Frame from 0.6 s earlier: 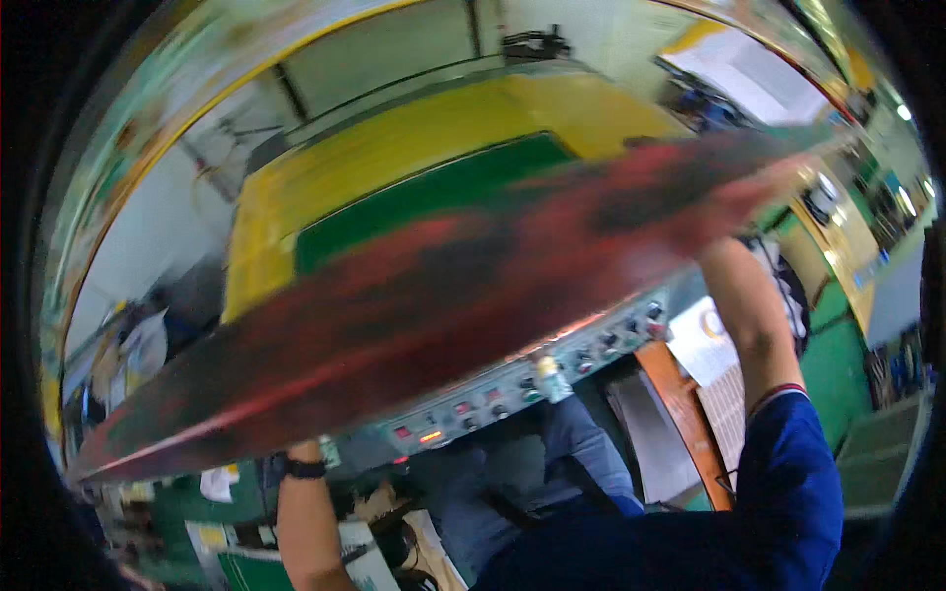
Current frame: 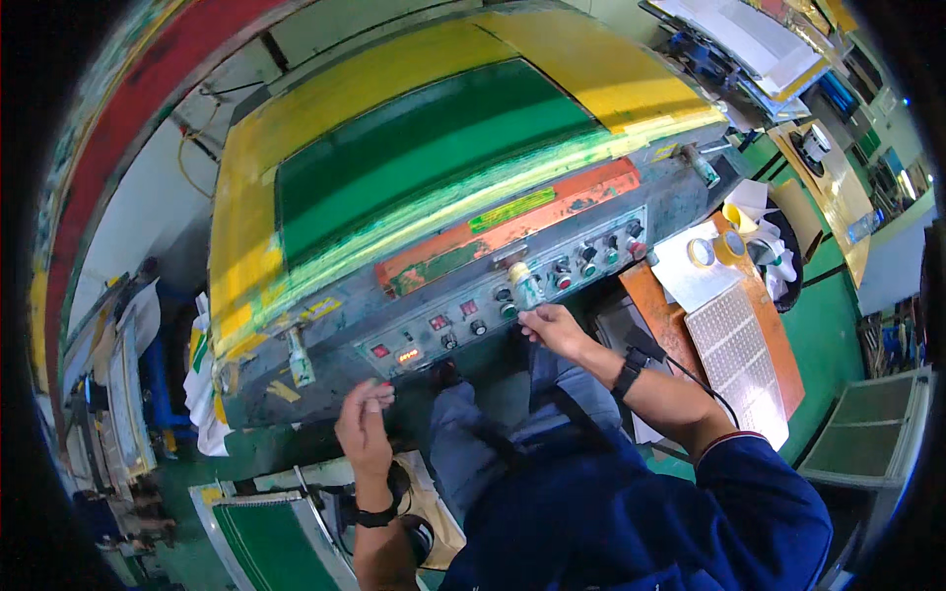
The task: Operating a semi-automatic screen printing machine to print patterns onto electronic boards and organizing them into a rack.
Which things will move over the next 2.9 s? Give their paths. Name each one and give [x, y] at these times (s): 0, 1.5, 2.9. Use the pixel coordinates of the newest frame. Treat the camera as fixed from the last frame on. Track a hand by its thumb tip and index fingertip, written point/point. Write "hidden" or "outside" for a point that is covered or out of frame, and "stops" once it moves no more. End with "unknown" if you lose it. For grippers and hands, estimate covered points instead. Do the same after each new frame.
left hand: [368, 401]/[369, 383] [408, 449]/[407, 438] [419, 455]/[418, 443]
right hand: [523, 315]/[527, 329] [514, 292]/[500, 322] [524, 296]/[504, 317]

